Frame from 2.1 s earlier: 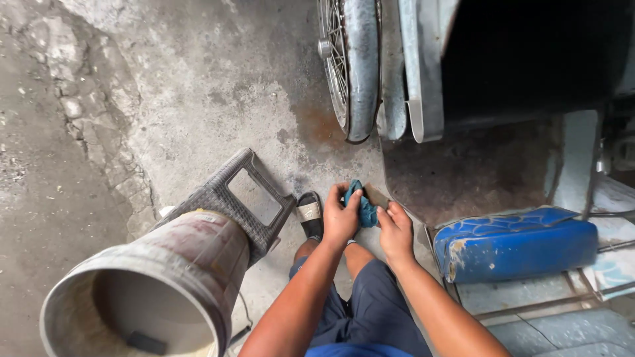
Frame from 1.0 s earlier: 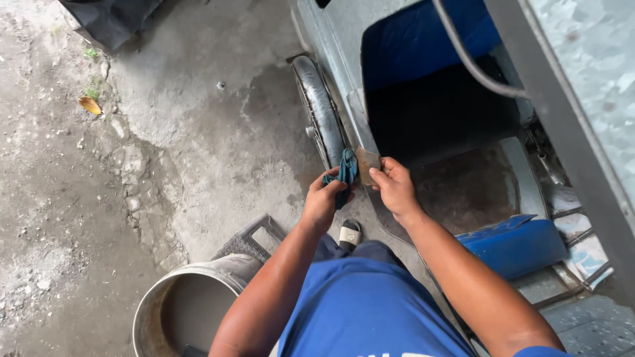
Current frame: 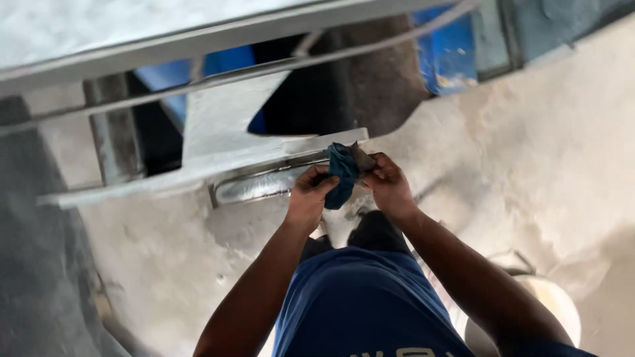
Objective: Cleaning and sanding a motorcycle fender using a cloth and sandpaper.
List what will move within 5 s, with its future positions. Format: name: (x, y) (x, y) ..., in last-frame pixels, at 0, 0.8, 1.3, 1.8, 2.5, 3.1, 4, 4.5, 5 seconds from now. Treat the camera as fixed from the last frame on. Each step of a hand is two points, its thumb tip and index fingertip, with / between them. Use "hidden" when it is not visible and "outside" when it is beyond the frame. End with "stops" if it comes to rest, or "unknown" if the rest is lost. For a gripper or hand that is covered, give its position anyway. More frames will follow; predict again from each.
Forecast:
teal cloth: (340, 175) (488, 344) (512, 327) (487, 308) (496, 313) (493, 317) (500, 333) outside (492, 314)
brown sandpaper piece: (363, 160) outside (521, 356) hidden hidden hidden hidden hidden hidden
gray sandpaper sheet: hidden hidden hidden hidden hidden (545, 338) outside outside (501, 328)
left hand: (336, 181)/(334, 171) (476, 352)/(472, 346) (497, 334)/(494, 328) (482, 334)/(485, 330) (482, 333)/(484, 329) (487, 321)/(482, 315) (503, 328)/(496, 321) (518, 347)/(516, 346) (491, 337)/(490, 321)
right hand: (362, 175)/(359, 163) outside outside (465, 293)/(471, 285) (486, 327)/(481, 317) outside/(562, 342) outside outside/(547, 343) (481, 323)/(478, 310)

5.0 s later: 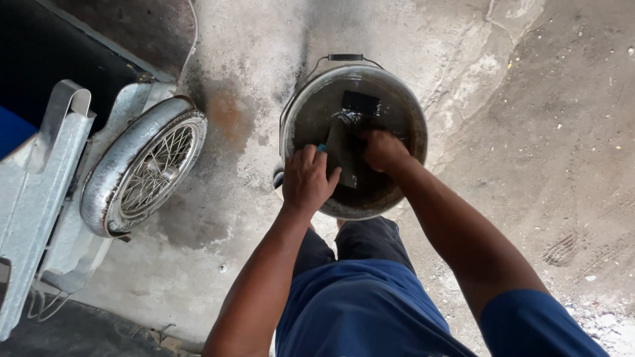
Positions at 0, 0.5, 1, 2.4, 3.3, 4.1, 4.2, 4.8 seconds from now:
teal cloth: (321, 149) (325, 133) (315, 132) hidden (348, 159) (322, 172) (319, 173) (301, 182)
gray sandpaper sheet: (340, 154) hidden hidden (335, 157) (359, 176) (330, 153) (328, 152) (322, 161)
curled dark sandpaper sheet: hidden hidden hidden (392, 151) (404, 146) (374, 157) (375, 160) (377, 139)
left hand: (338, 171)/(322, 158) (337, 150)/(329, 145) (330, 152)/(322, 139) (320, 157)/(320, 153) (350, 185)/(340, 188) (321, 160)/(325, 158) (323, 163)/(327, 157) (301, 168)/(313, 159)
right hand: (370, 150)/(365, 139) (347, 133)/(343, 128) (371, 131)/(367, 127) (416, 154)/(409, 134) (389, 162)/(393, 152) (373, 172)/(397, 146) (350, 184)/(388, 139) (369, 165)/(391, 136)

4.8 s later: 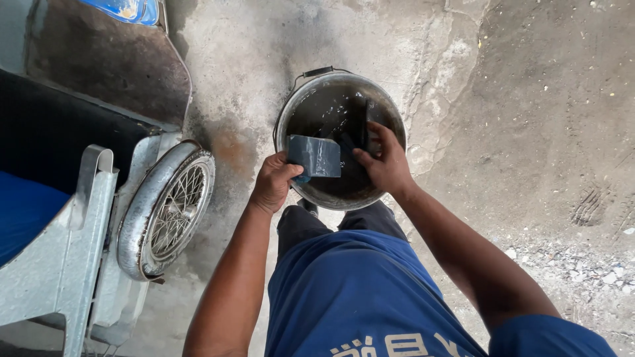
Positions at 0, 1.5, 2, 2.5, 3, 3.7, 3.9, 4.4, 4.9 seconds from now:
teal cloth: (301, 178) (304, 124) (297, 123) (297, 123) (299, 125) (313, 138) (317, 143) (327, 154) (327, 151)
gray sandpaper sheet: (315, 157) hidden hidden hidden hidden (334, 148) (329, 139) (343, 154) (322, 141)
dark teal rag with red sandpaper scrap: hidden hidden hidden hidden (345, 123) (363, 154) (362, 153) (365, 146) (361, 148)
left hand: (298, 167)/(307, 157) (312, 137)/(308, 127) (308, 138)/(304, 125) (310, 138)/(305, 125) (312, 148)/(303, 129) (316, 153)/(316, 150) (319, 155)/(322, 151) (331, 178)/(337, 167) (325, 163)/(312, 155)
right hand: (358, 153)/(371, 124) (321, 141)/(321, 138) (333, 144)/(333, 140) (331, 147)/(332, 141) (339, 136)/(343, 129) (363, 158)/(351, 155) (362, 153)/(354, 147) (373, 145)/(353, 146) (354, 169)/(354, 166)

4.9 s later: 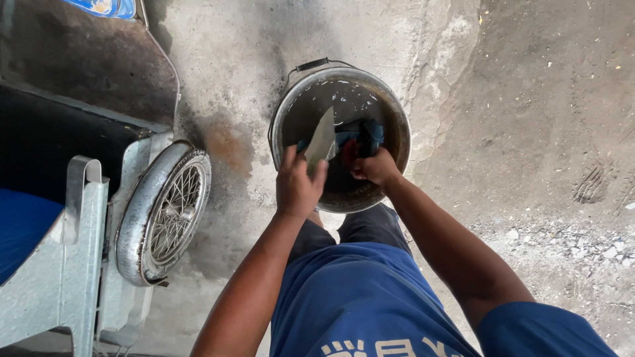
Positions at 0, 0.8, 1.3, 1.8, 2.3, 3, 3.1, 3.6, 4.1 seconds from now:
teal cloth: (328, 155) (328, 154) (328, 145) (324, 152) (298, 139) (296, 129) (293, 127) (298, 137) (304, 127)
left hand: (326, 164)/(312, 156) (333, 175)/(336, 168) (326, 160)/(326, 152) (326, 160)/(324, 153) (305, 155)/(304, 145) (308, 146)/(304, 137) (307, 147)/(303, 137) (309, 146)/(306, 137) (308, 152)/(307, 139)
right hand: (355, 164)/(355, 161) (376, 153)/(368, 146) (370, 155)/(369, 154) (371, 156)/(360, 147) (337, 176)/(317, 156) (306, 161)/(306, 157) (309, 160)/(309, 156) (322, 154)/(323, 148) (339, 147)/(341, 136)

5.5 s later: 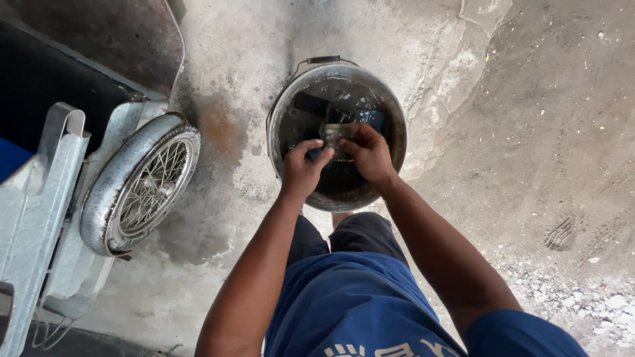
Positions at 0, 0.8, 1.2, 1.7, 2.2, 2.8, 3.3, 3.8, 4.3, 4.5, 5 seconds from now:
teal cloth: (316, 152) (328, 149) (329, 157) hidden hidden (320, 144) (338, 172) (330, 146) (337, 137) (321, 129) (249, 125)
small dark folded sandpaper: (339, 139) (346, 144) (349, 154) (340, 150) (334, 155) (359, 148) (370, 144) (349, 126) (362, 124) (358, 127) (275, 121)
left hand: (328, 150)/(326, 143) (353, 174)/(338, 151) (342, 174)/(342, 162) (314, 154)/(318, 151) (326, 157)/(334, 153) (335, 151)/(325, 147) (356, 174)/(347, 163) (316, 125)/(334, 116) (328, 119)/(328, 127) (336, 117)/(335, 112) (258, 114)/(261, 120)
right hand: (343, 144)/(344, 132) (357, 158)/(345, 149) (358, 170)/(348, 160) (366, 166)/(354, 144) (362, 158)/(371, 136) (367, 155)/(364, 152) (375, 148)/(372, 142) (350, 137)/(348, 132) (364, 132)/(356, 119) (356, 134)/(350, 118) (276, 131)/(273, 121)

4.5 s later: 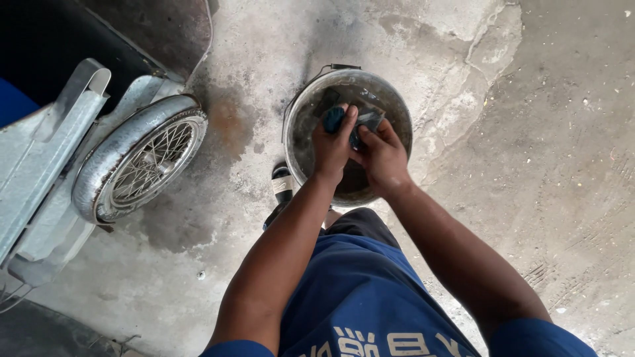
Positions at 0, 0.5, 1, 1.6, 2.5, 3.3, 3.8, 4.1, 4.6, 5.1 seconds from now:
teal cloth: (334, 120) (269, 105) (104, 129) (164, 102) (148, 113) (125, 121) stops
small dark folded sandpaper: (368, 123) (295, 103) (158, 136) (180, 162) (186, 165) (106, 158) (135, 141) (151, 131) (156, 130) (157, 130)
left hand: (350, 109)/(349, 108) (281, 95)/(280, 104) (111, 140)/(104, 121) (172, 130)/(176, 112) (153, 138)/(158, 127) (124, 125)/(120, 116) stops
right hand: (366, 128)/(362, 114) (295, 111)/(293, 103) (159, 141)/(165, 135) (179, 168)/(182, 163) (185, 170)/(193, 163) (96, 164)/(111, 158) (119, 158)/(129, 156) (148, 131)/(151, 133) (158, 123)/(163, 125) (154, 129)/(160, 132)

